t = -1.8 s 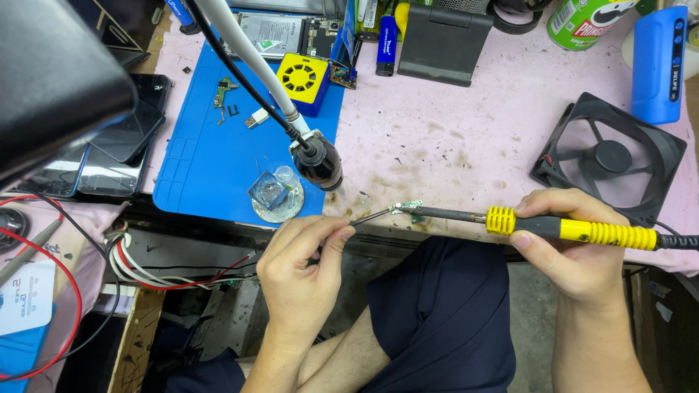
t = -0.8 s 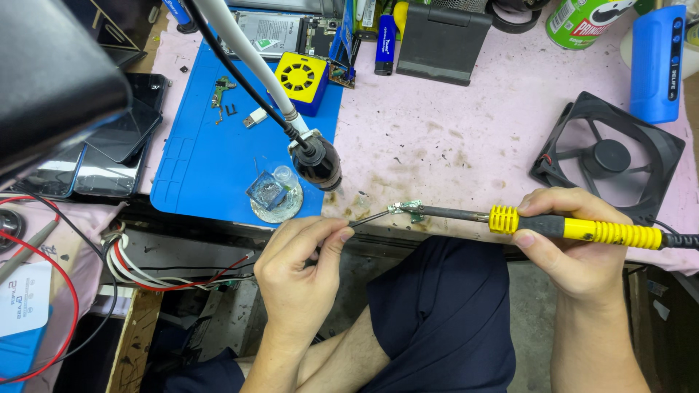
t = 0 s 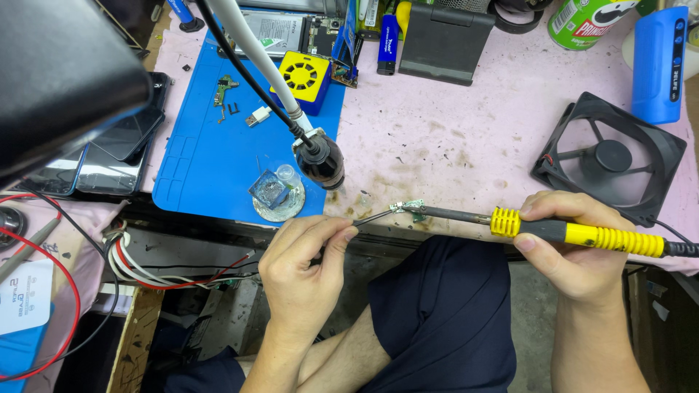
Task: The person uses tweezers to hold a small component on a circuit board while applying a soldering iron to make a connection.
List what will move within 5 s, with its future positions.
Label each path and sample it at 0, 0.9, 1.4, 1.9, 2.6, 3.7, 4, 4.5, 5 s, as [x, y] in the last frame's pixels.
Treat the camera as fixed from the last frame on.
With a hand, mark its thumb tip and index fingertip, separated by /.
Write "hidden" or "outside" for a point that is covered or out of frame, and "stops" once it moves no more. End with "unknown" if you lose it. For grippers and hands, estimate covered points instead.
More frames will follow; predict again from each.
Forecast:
black curved tweezers: [354, 224] [353, 219] [352, 223] [351, 223] [351, 223] [228, 211] [236, 224] [275, 271] [341, 253]
round metal disc with clear plastic container: [276, 193] [276, 193] [276, 193] [276, 193] [276, 193] [280, 207] [280, 215] [316, 247] [365, 234]
left hand: [352, 227]/[343, 220] [349, 221]/[342, 216] [350, 226]/[343, 221] [350, 227]/[343, 222] [349, 227]/[342, 222] [285, 220]/[252, 218] [297, 244]/[238, 235] [339, 248]/[289, 261] [385, 236]/[351, 236]

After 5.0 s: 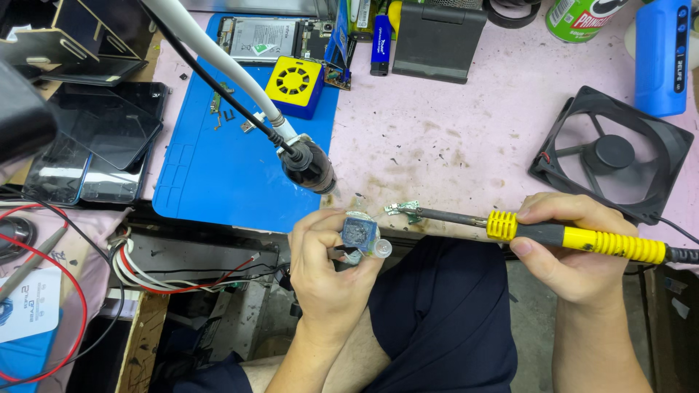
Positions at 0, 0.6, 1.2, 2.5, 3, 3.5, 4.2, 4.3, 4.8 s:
yellow and black soldering iron: [530, 231] [526, 230] [527, 230] [531, 232] [533, 231] [546, 212] [540, 217] [538, 219] [533, 219]
black curved tweezers: [337, 254] [339, 254] [340, 253] [343, 253] [342, 253] [235, 252] [250, 295] [302, 290] [330, 244]
round metal disc with clear plastic container: [360, 235] [363, 234] [363, 234] [366, 234] [366, 234] [259, 219] [257, 197] stops
left hand: [382, 237]/[346, 238] [383, 238]/[350, 240] [385, 238]/[350, 238] [386, 238]/[352, 240] [386, 238]/[352, 240] [280, 217]/[233, 219] [274, 272]/[258, 279] [306, 285]/[293, 284] [339, 241]/[323, 244]
right hand: [516, 237]/[530, 216] [513, 239]/[525, 212] [514, 239]/[526, 212] [519, 239]/[530, 217] [519, 239]/[532, 214] [546, 211]/[549, 208] [535, 219]/[541, 205] [531, 222]/[539, 206] [526, 222]/[534, 206]

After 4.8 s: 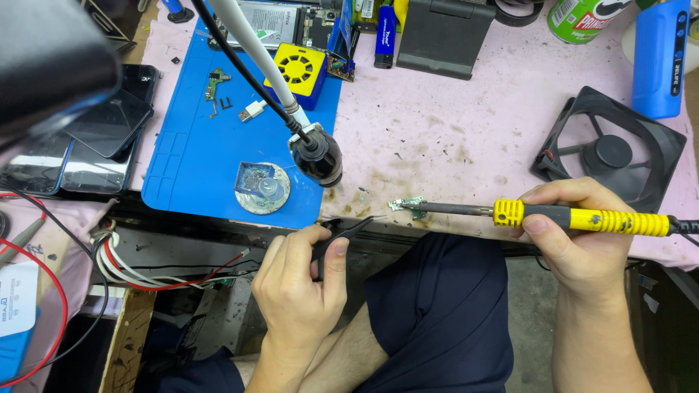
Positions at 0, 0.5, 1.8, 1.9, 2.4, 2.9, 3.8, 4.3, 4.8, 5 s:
black curved tweezers: [334, 237] [333, 236] [342, 225] [342, 225] [343, 222] [343, 221] [344, 222] [355, 219] [360, 217] [363, 218]
left hand: [344, 235]/[327, 237] [343, 232]/[326, 237] [351, 227]/[339, 223] [352, 227]/[340, 223] [352, 225]/[341, 221] [352, 223]/[341, 217] [353, 225]/[339, 221] [357, 224]/[350, 212] [363, 221]/[356, 209] [364, 222]/[357, 211]

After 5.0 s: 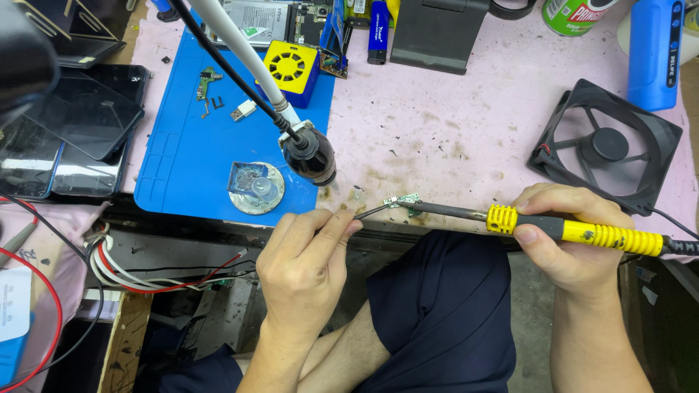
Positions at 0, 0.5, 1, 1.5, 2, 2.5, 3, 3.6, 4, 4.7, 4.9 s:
black curved tweezers: [355, 218] [356, 221] [354, 221] [356, 222] [343, 224] [349, 222] [355, 230] [363, 231] stops
left hand: [356, 223]/[348, 212] [360, 227]/[350, 214] [355, 228]/[348, 215] [356, 227]/[349, 214] [349, 226]/[334, 216] [353, 227]/[346, 214] [356, 237]/[347, 224] [363, 237]/[356, 224] stops

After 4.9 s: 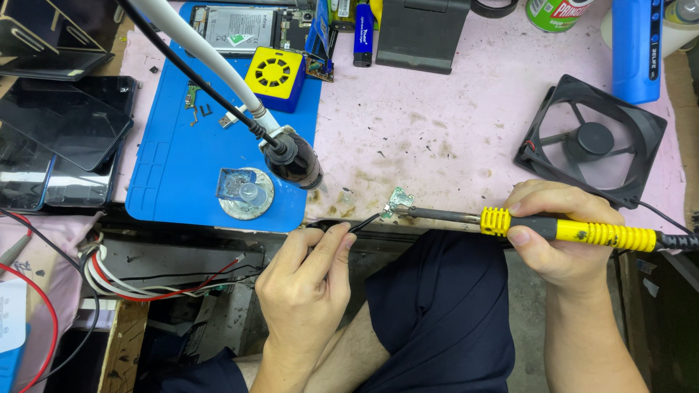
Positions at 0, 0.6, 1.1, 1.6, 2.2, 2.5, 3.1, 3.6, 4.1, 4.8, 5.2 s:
yellow and black soldering iron: [522, 225] [524, 225] [522, 225] [531, 226] [547, 205] [542, 209] [541, 218] [526, 242] [522, 244] [510, 276] [518, 259]
black curved tweezers: [352, 230] [351, 230] [352, 230] [350, 233] [392, 247] [385, 227] [357, 260] [342, 228] [351, 222] [359, 222] [358, 221]
left hand: [351, 238]/[343, 225] [351, 237]/[343, 226] [352, 236]/[344, 225] [349, 237]/[340, 226] [391, 214]/[379, 201] [378, 206]/[389, 190] [369, 261]/[347, 234] [349, 238]/[343, 212] [350, 226]/[346, 215] [358, 229]/[352, 219] [358, 228]/[352, 217]
right hand: [512, 226]/[519, 211] [514, 226]/[522, 211] [510, 226]/[518, 211] [520, 227]/[528, 212] [542, 207]/[550, 192] [534, 210]/[542, 194] [527, 223]/[542, 197] [507, 247]/[525, 218] [501, 246]/[521, 221] [487, 267]/[505, 251] [502, 259]/[518, 237]

